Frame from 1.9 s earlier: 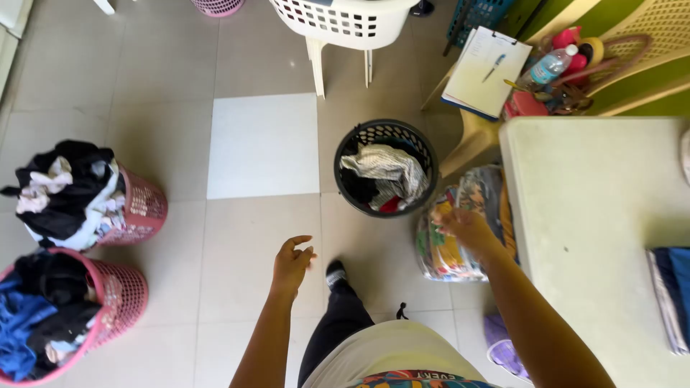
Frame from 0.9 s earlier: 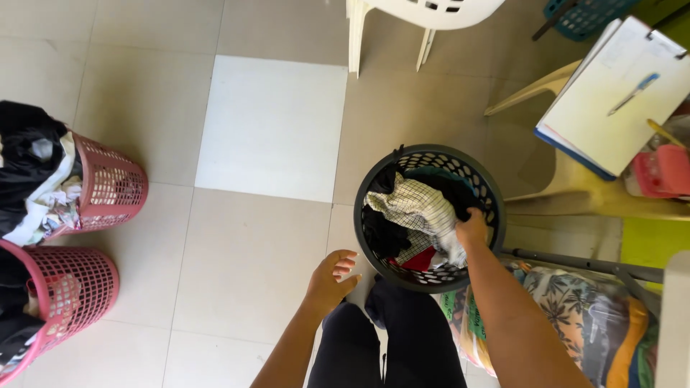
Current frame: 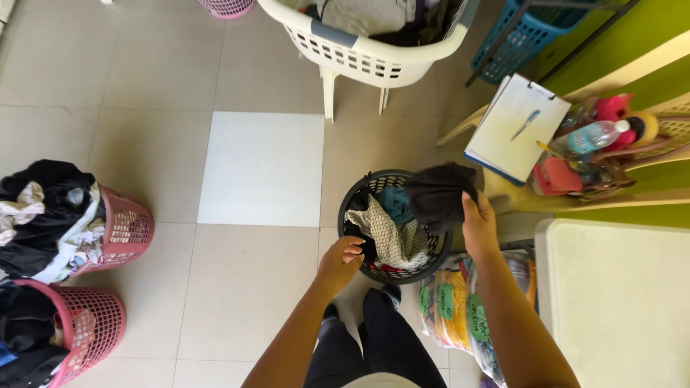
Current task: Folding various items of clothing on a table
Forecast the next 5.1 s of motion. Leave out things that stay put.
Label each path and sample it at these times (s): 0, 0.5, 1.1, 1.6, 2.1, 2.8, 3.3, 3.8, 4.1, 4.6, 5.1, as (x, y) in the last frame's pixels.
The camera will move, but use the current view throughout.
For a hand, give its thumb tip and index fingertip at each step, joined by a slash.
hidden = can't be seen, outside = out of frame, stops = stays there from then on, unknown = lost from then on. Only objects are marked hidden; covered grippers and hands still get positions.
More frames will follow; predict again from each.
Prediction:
black drawstring shorts: (440, 195) (427, 270) (359, 317) outside outside outside outside outside outside outside outside
left hand: (363, 257)/(361, 243) (377, 255)/(404, 212) (383, 313)/(411, 299) outside outside unknown
right hand: (464, 193)/(459, 195) (454, 234)/(460, 224) (360, 334)/(378, 318) outside outside unknown

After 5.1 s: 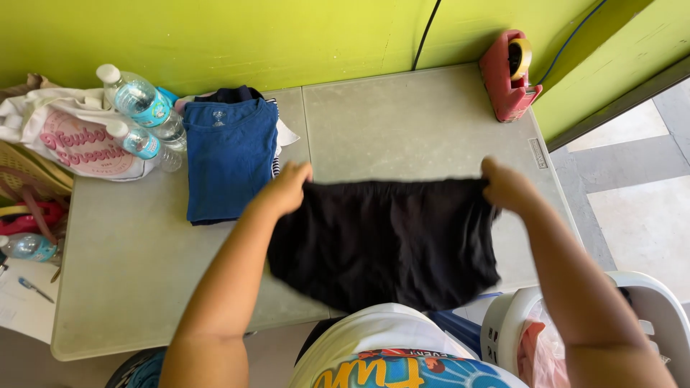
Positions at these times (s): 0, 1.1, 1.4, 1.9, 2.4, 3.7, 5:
black drawstring shorts: (386, 241) (398, 219) (401, 221) (387, 223) (363, 227) (323, 250) (315, 256)
left hand: (299, 192)/(309, 181) (306, 267)/(308, 264) (409, 297)/(421, 255) (428, 302)/(432, 280) (387, 290)/(384, 269) (258, 262)/(236, 270) (295, 303)/(254, 304)
right hand: (486, 192)/(486, 176) (478, 287)/(469, 273) (453, 280)/(443, 263) (467, 275)/(461, 251) (448, 199)/(439, 193) (389, 269)/(388, 237) (374, 242)/(367, 225)

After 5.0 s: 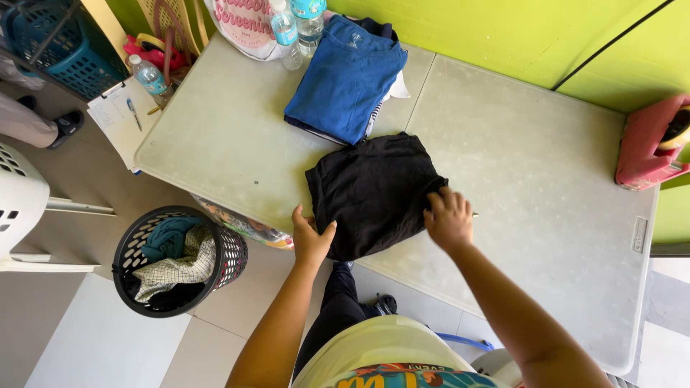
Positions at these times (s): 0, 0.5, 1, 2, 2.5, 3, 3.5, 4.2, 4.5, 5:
black drawstring shorts: (372, 196) (373, 195) (380, 194) (419, 199) (420, 206) (384, 112) (353, 85) (357, 77) (352, 93) (352, 93)
left hand: (335, 224)/(302, 205) (339, 211)/(322, 209) (325, 190)/(318, 202) (396, 165)/(389, 139) (394, 182)/(389, 171) (330, 144)/(323, 129) (334, 131)/(312, 133) (291, 265)/(283, 256) (286, 296)/(276, 285) (214, 366)/(208, 356)
right hand: (428, 214)/(431, 197) (422, 216)/(416, 198) (350, 256)/(348, 240) (435, 226)/(454, 240) (443, 214)/(454, 219) (426, 90)/(431, 73) (319, 105)/(331, 73) (316, 119)/(324, 83) (282, 229)/(261, 199) (254, 283)/(233, 276)

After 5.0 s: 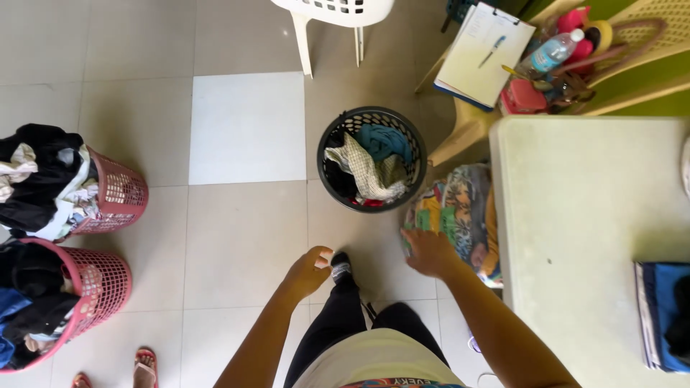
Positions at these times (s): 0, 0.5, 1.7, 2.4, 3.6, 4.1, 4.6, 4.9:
white checked dress: (364, 171) (355, 150) (358, 175) (362, 166) outside outside outside outside
left hand: (331, 269)/(332, 251) (316, 221)/(319, 209) (356, 143)/(381, 163) (287, 106)/(290, 108) (441, 280)/(430, 255) outside outside (500, 321)/(559, 297)
right hand: (407, 258)/(402, 229) (370, 174)/(371, 176) (360, 198)/(370, 210) (492, 211)/(481, 212) outside outside outside outside

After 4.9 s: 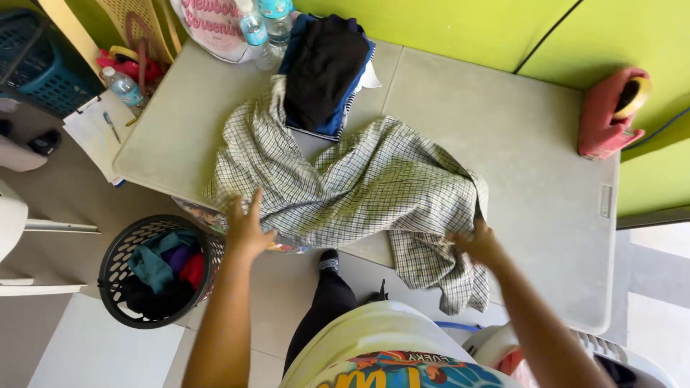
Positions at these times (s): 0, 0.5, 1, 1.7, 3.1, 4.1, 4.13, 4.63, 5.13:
white checked dress: (361, 194) (360, 197) (407, 189) (334, 173) (369, 167) (361, 193) (363, 194) (402, 104) (422, 203)
left hand: (272, 228)/(257, 184) (262, 173)/(243, 145) (261, 156)/(232, 134) (166, 105)/(132, 90) (236, 166)/(241, 162) (209, 226)/(208, 232) (203, 227)/(203, 236) (169, 50)/(156, 45) (273, 215)/(250, 214)
right hand: (453, 233)/(476, 221) (479, 230)/(496, 224) (565, 247)/(574, 232) (446, 224)/(452, 198) (489, 244)/(492, 241) (539, 217)/(543, 211) (542, 219)/(546, 211) unknown

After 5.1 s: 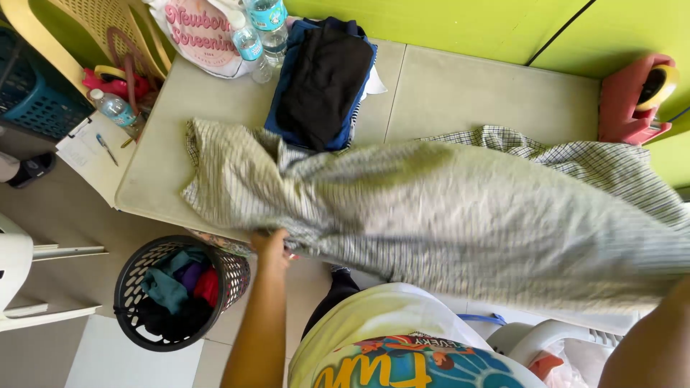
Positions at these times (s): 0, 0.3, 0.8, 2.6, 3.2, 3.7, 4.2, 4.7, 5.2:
white checked dress: (437, 210) (430, 221) (426, 227) (416, 140) (410, 199) (411, 197) (388, 196) stops
left hand: (285, 232)/(261, 231) (243, 230)/(248, 225) (244, 237)/(205, 223) (145, 138)/(134, 138) (218, 204)/(189, 194) (218, 206)/(205, 198) (172, 207)/(129, 195) (192, 170)/(188, 164) (186, 208)/(161, 206)
right hand: (667, 272)/(670, 267) (664, 348)/(648, 347) (641, 335)/outside (646, 235)/(659, 238) (560, 262)/(585, 277) (438, 232)/(461, 210) (410, 226)/(438, 205) stops

